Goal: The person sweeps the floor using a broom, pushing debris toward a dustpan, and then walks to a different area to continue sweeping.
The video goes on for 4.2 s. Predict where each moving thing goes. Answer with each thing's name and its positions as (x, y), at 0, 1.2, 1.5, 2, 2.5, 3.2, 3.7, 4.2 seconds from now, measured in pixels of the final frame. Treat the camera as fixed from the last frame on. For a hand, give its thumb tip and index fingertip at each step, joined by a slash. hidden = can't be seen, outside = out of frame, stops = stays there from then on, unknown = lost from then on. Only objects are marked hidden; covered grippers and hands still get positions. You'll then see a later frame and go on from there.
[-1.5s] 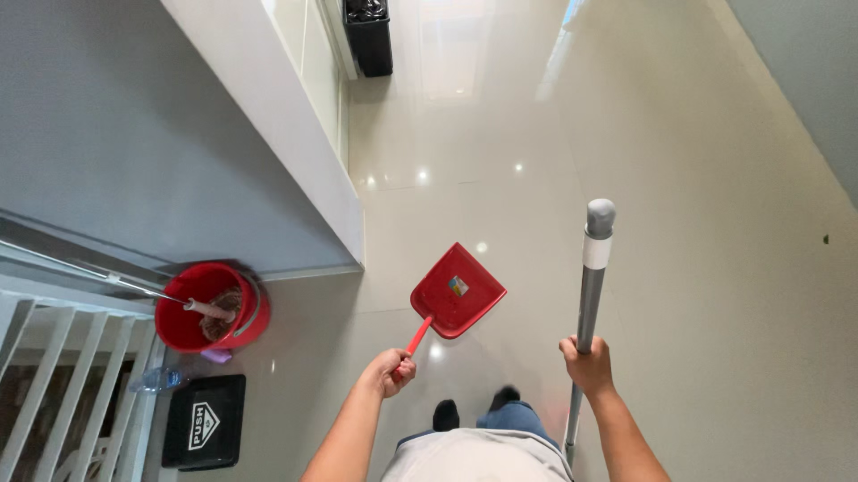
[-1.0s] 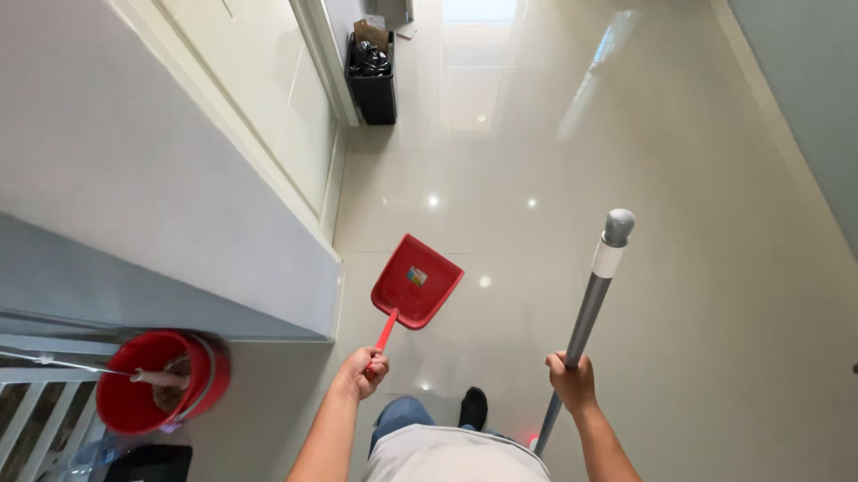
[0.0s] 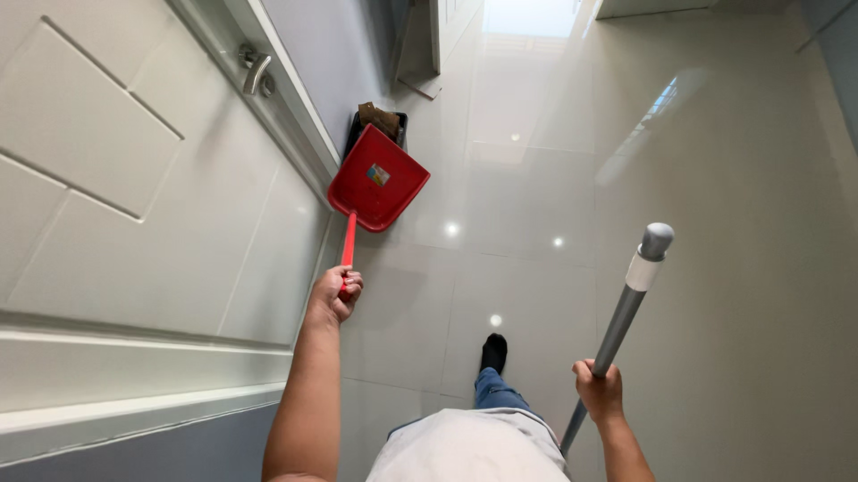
red long-handled dustpan: (377, 179) (377, 74) (376, 86) (369, 89) outside outside outside outside
grey-handled broom with pink bristles: (601, 367) (606, 179) (607, 171) (591, 162) (592, 158) (631, 97) outside outside
left hand: (351, 267)/(347, 275) (407, 221)/(387, 206) (406, 225)/(388, 209) (394, 225)/(376, 208) (405, 162)/(387, 149) (515, 44)/(516, 46) (527, 15)/(526, 17) outside
right hand: (581, 370)/(584, 388) (584, 183)/(599, 191) (586, 179)/(598, 186) (573, 170)/(583, 179) (576, 162)/(582, 171) (619, 102)/(619, 107) outside outside

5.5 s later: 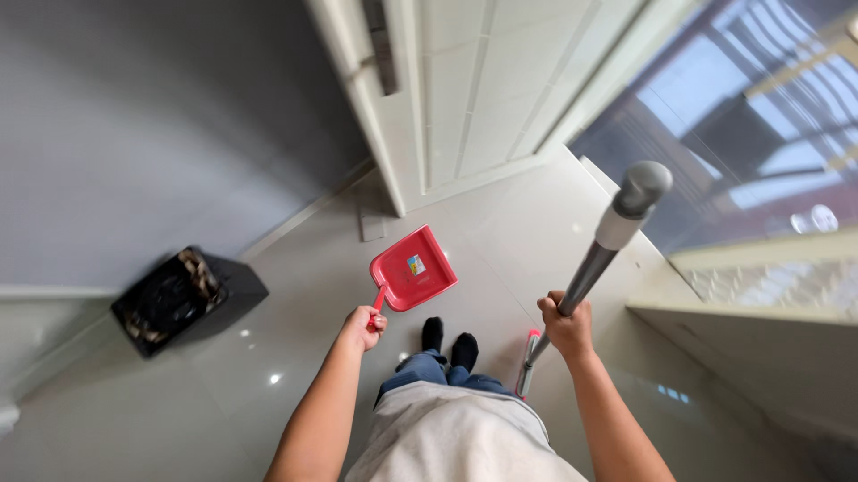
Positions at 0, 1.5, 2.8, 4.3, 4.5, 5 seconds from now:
red long-handled dustpan: (412, 269) (348, 269) stops
grey-handled broom with pink bristles: (567, 305) (510, 309) (730, 418) outside outside outside
left hand: (383, 303)/(380, 307) (398, 253)/(437, 201) (829, 436)/(771, 440) outside outside outside
right hand: (546, 299)/(556, 316) (513, 311)/(518, 312) (655, 387)/(660, 394) (700, 458)/(711, 474) outside outside

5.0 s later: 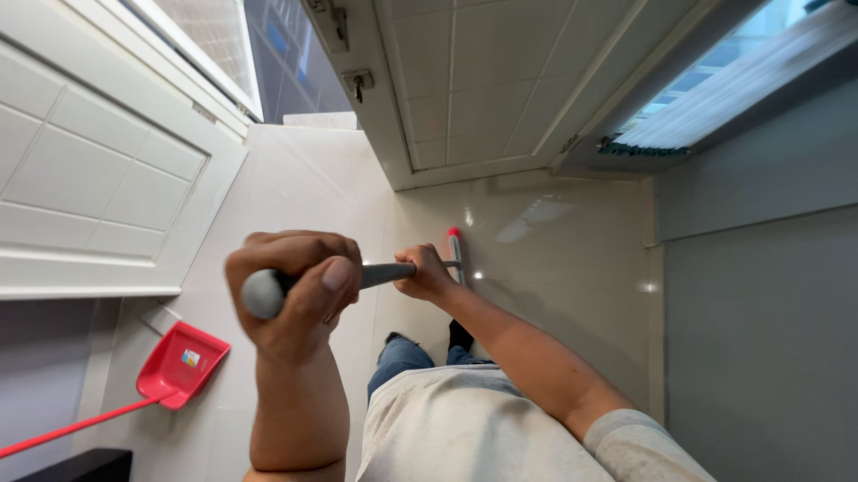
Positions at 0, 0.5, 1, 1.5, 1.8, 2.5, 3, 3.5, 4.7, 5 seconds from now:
grey-handled broom with pink bristles: (405, 270) (502, 265) (439, 273) (573, 293) (552, 298) (601, 299) (639, 291) (654, 286) (687, 219) (660, 210)
left hand: (332, 262)/(308, 306) (467, 244)/(451, 264) (388, 273)/(360, 307) (583, 284)/(578, 298) (618, 316)/(608, 320) (633, 306)/(620, 324) (674, 313)/(642, 338) (832, 301)/(799, 300) (805, 230)/(781, 263) (750, 199)/(750, 213)
right hand: (401, 272)/(411, 276) (493, 262)/(501, 269) (426, 269)/(434, 276) (540, 281)/(548, 292) (498, 287)/(510, 293) (558, 286)/(561, 293) (579, 274)/(584, 285) (571, 282)/(575, 287) (604, 231)/(612, 237) (596, 225)/(602, 227)

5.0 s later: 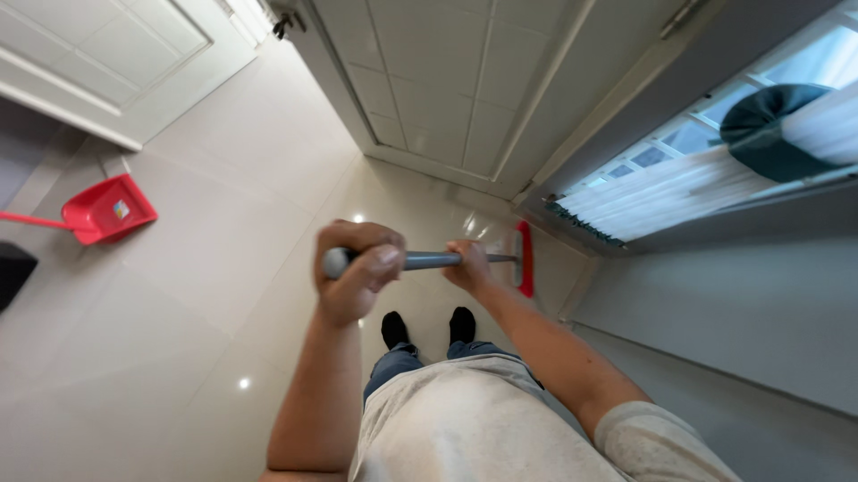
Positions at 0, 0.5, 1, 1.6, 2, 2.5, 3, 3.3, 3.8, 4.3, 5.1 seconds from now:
grey-handled broom with pink bristles: (452, 258) (399, 265) (273, 326) (351, 357) (322, 396) (289, 427) (347, 392) (322, 353) (331, 299) (234, 279) (161, 220)
left hand: (385, 253)/(387, 268) (272, 304)/(287, 329) (87, 419)/(143, 431) (239, 430)/(277, 436) outside outside (201, 480)/outside (201, 424)/(208, 455) (161, 330)/(170, 376) (76, 287)/(88, 322) outside
right hand: (451, 258)/(453, 262) (408, 253)/(413, 258) (300, 306)/(311, 303) (369, 336)/(372, 334) (345, 357)/(350, 354) (318, 392)/(321, 384) (371, 352)/(385, 351) (344, 330)/(352, 329) (356, 292)/(363, 293) (269, 283)/(280, 281) (212, 235)/(227, 235)

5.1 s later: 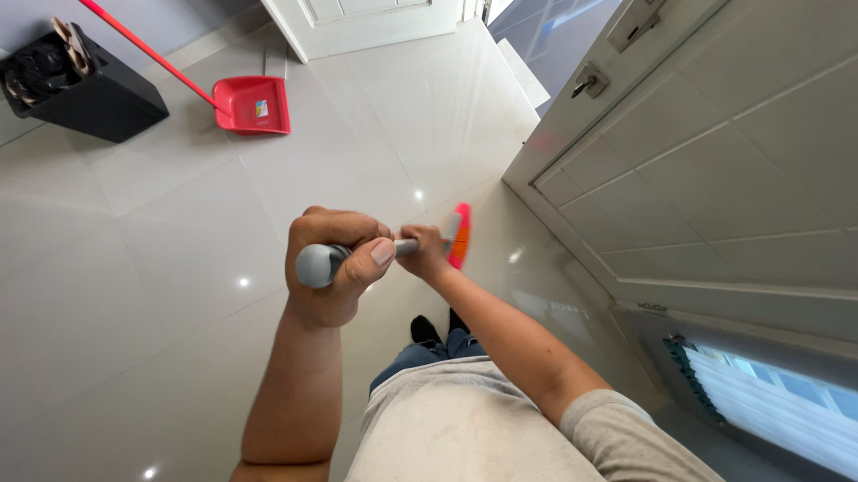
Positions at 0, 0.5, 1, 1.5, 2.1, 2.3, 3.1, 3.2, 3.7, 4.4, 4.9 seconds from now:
grey-handled broom with pink bristles: (409, 246) (440, 234) (276, 168) (333, 172) (367, 143) (324, 116) (307, 28) (297, 7) (404, 18) outside outside
left hand: (376, 244)/(368, 272) (353, 177)/(335, 210) (115, 101)/(123, 137) (214, 106)/(225, 132) (234, 28)/(240, 62) (204, 2)/(189, 39) outside outside outside outside outside
right hand: (394, 237)/(408, 246) (444, 238)/(450, 247) (307, 187)/(309, 187) (361, 192)/(363, 194) (388, 175)/(393, 179) (350, 156)/(353, 155) (327, 97)/(325, 92) (318, 83)/(316, 79) (418, 80)/(419, 78) (396, 37)/(397, 34) outside

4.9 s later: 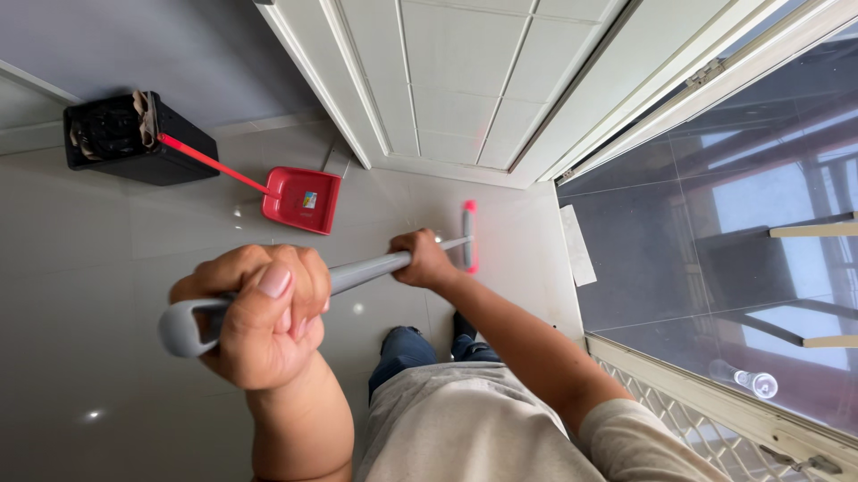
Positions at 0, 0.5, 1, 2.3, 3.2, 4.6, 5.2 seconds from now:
grey-handled broom with pink bristles: (401, 260) (404, 230) (322, 235) (283, 305) (457, 461) (324, 477) (304, 476)
left hand: (269, 271)/(257, 320) (313, 219)/(301, 256) (95, 262)/(101, 308) (119, 455)/(131, 431) (440, 414)/(459, 416) (337, 396)/(340, 398) (322, 407)/(324, 408)
right hand: (394, 265)/(393, 259) (412, 246)/(411, 239) (347, 258)/(342, 253) (335, 319)/(335, 309) outside outside outside

